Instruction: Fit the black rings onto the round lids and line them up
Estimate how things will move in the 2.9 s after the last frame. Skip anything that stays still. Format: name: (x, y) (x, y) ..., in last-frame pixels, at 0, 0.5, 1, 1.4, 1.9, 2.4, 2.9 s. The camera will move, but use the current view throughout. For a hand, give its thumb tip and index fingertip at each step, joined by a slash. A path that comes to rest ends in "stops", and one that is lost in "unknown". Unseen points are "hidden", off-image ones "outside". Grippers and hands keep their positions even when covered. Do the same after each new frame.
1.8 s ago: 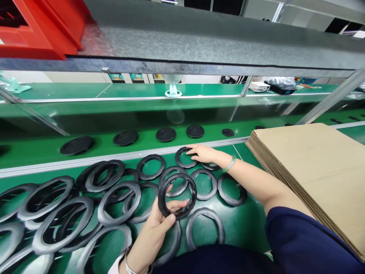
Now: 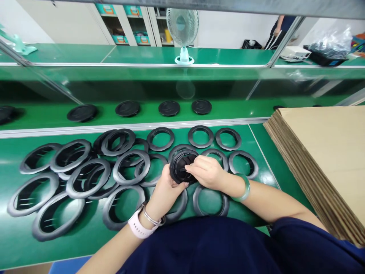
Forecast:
black plastic ring: (184, 166) (185, 168) (185, 169) (185, 168) (188, 173) (185, 175) (188, 166)
black round lid: (185, 167) (185, 169) (186, 170) (185, 169) (186, 174) (185, 175) (189, 166)
left hand: (188, 182)/(179, 167) (188, 182)/(179, 168) (188, 184)/(180, 168) (188, 184)/(179, 166) (187, 182)/(179, 167) (181, 177)/(177, 168) (183, 179)/(178, 165)
right hand: (192, 170)/(185, 170) (189, 170)/(188, 170) (190, 171)/(186, 169) (191, 171)/(184, 161) (191, 162)/(193, 161) (185, 180)/(186, 163) (191, 167)/(194, 152)

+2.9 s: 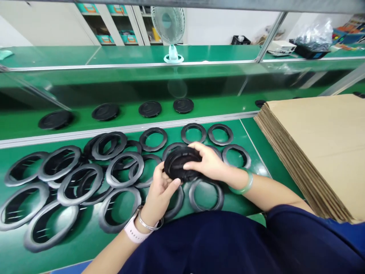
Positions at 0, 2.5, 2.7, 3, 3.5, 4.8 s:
black plastic ring: (182, 164) (205, 103) stops
black round lid: (182, 164) (205, 103) stops
black plastic ring: (206, 195) hidden hidden (182, 168) stops
black round lid: (260, 103) (229, 100) (210, 116) (183, 162) (183, 166) (183, 166)
right hand: (184, 164)/(187, 150) (230, 102)/(230, 102) (212, 116)/(212, 114) (190, 161)/(188, 159) (188, 171)/(182, 170) (190, 163)/(184, 150)

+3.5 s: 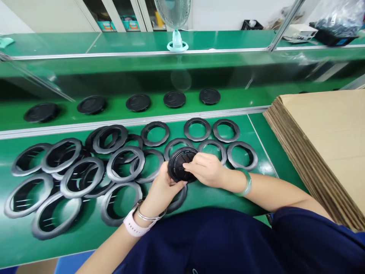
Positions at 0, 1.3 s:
right hand: (190, 168)/(184, 168) (192, 161)/(186, 147)

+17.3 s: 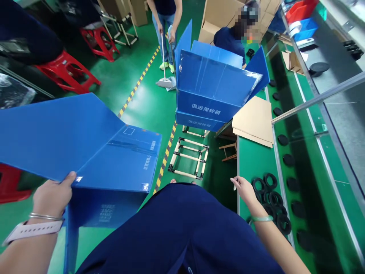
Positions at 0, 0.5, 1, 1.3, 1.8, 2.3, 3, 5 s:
blue corrugated plastic box: (108, 171) (155, 167) (193, 150) (182, 151) (190, 150) hidden hidden (194, 151)
slim utility knife: (235, 183) (243, 177) (265, 169) (236, 164) (213, 168) (210, 174) (217, 171) hidden
left hand: (77, 173)/(75, 183) (127, 155)/(121, 158) (150, 130)/(142, 139) (179, 158)/(168, 147) (200, 163)/(193, 152) unknown
right hand: (232, 179)/(234, 184) (249, 183)/(244, 177) (268, 174)/(257, 172) (241, 167)/(232, 165) (221, 169)/(216, 170) (216, 172)/(216, 172) (221, 170)/(223, 169) unknown

